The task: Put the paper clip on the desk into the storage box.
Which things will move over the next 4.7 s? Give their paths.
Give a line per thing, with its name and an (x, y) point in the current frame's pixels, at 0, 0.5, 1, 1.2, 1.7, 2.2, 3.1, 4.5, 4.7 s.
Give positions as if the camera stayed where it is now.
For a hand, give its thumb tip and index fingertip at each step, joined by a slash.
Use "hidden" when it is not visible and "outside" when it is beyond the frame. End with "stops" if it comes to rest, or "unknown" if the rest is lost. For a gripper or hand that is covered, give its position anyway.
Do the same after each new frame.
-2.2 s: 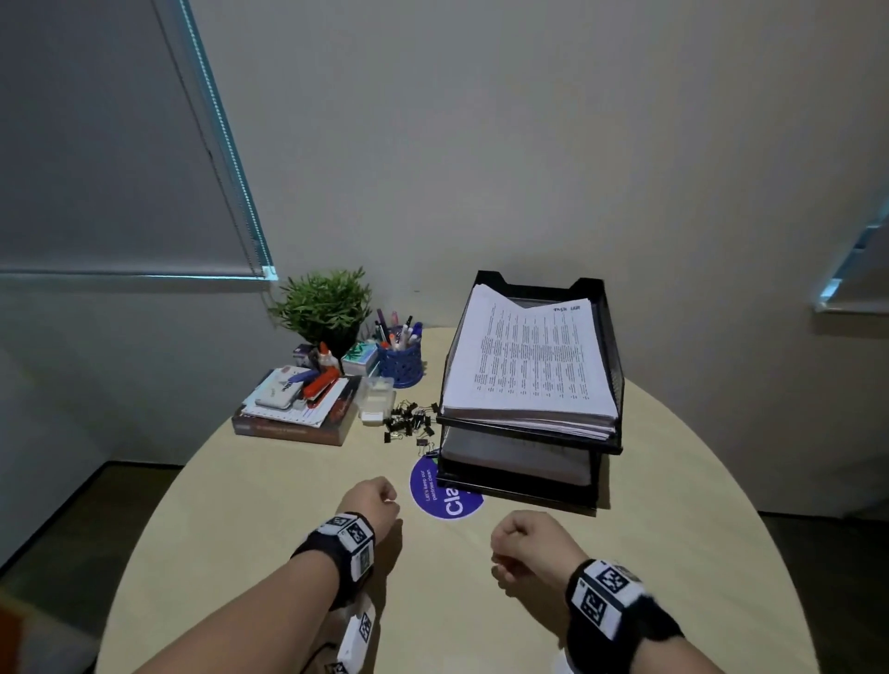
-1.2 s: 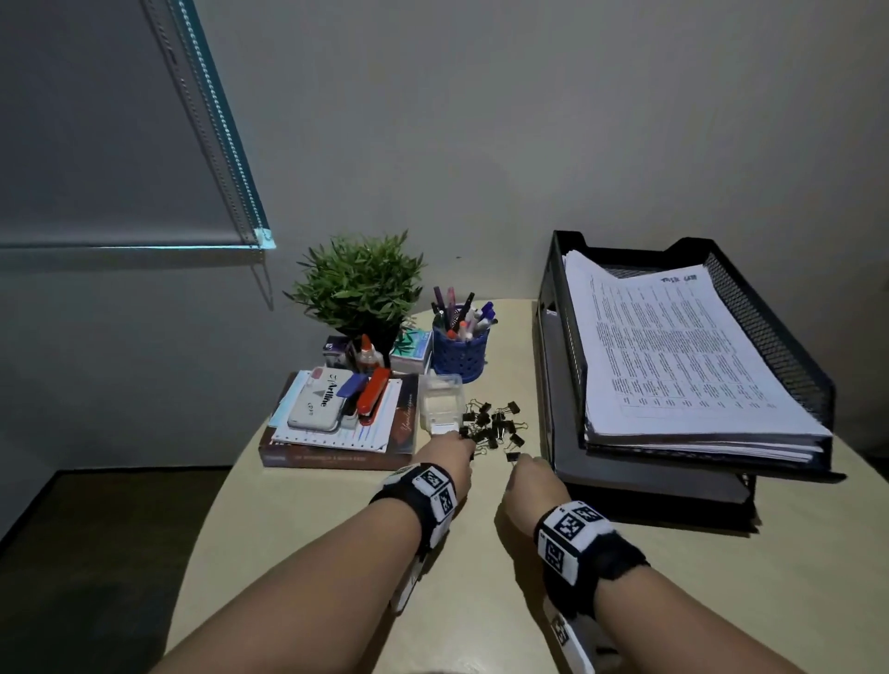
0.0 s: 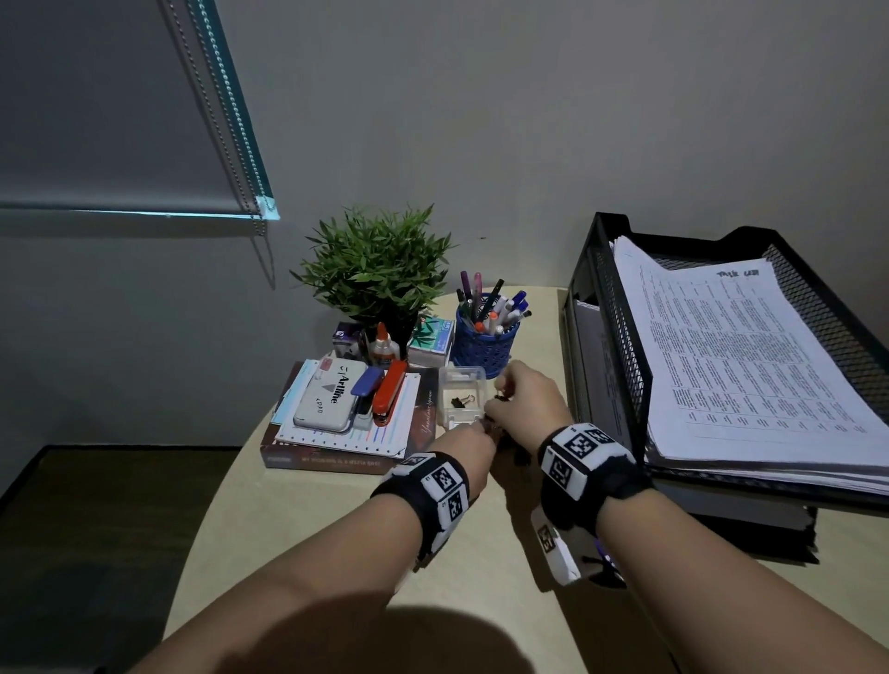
left hand: (474, 457)/(488, 441) (485, 460)/(479, 452) (463, 399)/(455, 396) (490, 443)/(489, 441) (481, 469)/(475, 467) (466, 386)/(460, 388) (459, 465)/(472, 441) (474, 431)/(465, 423) (464, 385)/(458, 381)
right hand: (491, 403)/(500, 390) (528, 452)/(533, 426) (536, 459)/(540, 436) (537, 457)/(535, 450) (520, 411)/(513, 419) (522, 437)/(519, 432) (502, 442)/(512, 434) (514, 407)/(516, 387) (536, 446)/(527, 422)

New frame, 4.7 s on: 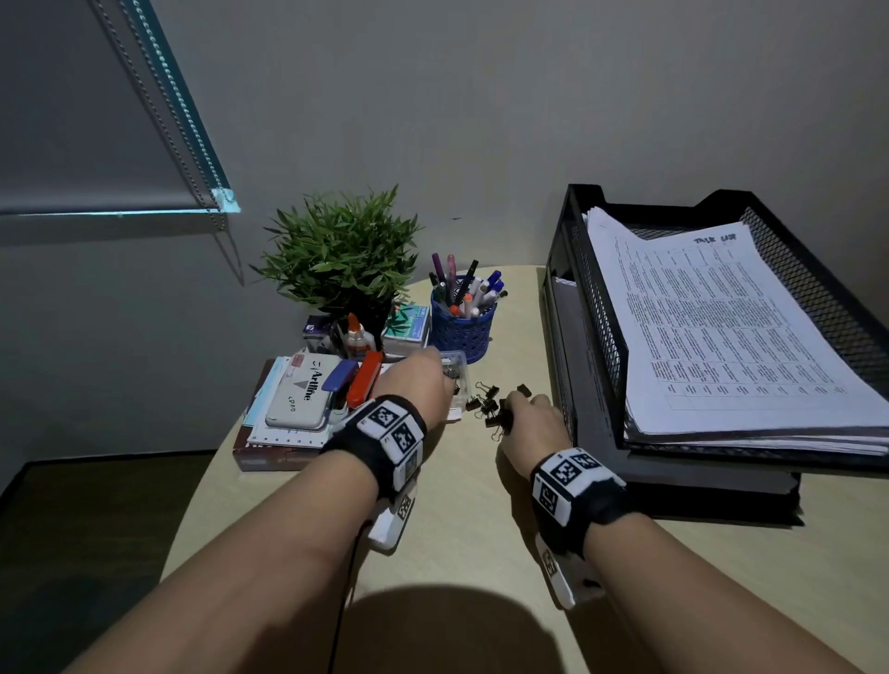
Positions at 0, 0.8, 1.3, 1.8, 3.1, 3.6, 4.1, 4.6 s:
left hand: (441, 372)/(435, 369) (459, 441)/(471, 430) (452, 460)/(466, 432) (457, 397)/(466, 376) (456, 429)/(461, 428) (459, 434)/(465, 424) (474, 449)/(471, 444) (444, 390)/(447, 387)
right hand: (519, 429)/(509, 405) (510, 422)/(509, 415) (497, 389)/(493, 375) (514, 433)/(508, 422) (470, 363)/(468, 361) (502, 435)/(495, 420) (506, 440)/(500, 425) (498, 440)/(499, 432)

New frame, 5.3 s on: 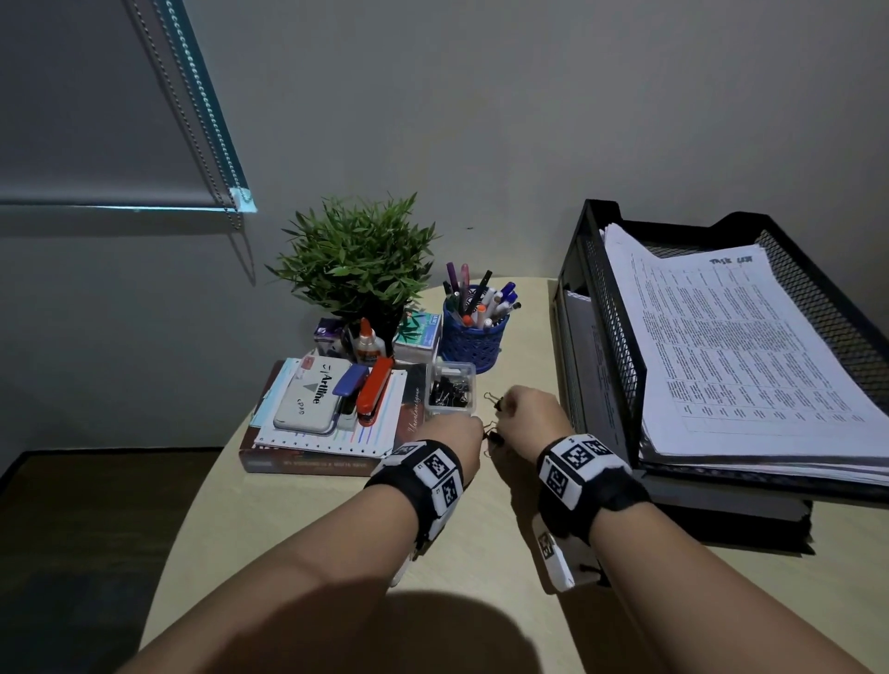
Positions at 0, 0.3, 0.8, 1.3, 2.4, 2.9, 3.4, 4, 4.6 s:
black binder clip: (496, 438) (499, 436) (494, 423) (488, 409) hidden hidden hidden hidden hidden
left hand: (462, 440)/(467, 434) (474, 438)/(474, 434) (483, 447)/(479, 439) (444, 396)/(440, 376) unknown
right hand: (506, 416)/(502, 407) (494, 444)/(500, 434) (520, 449)/(508, 444) (492, 413)/(486, 408) unknown

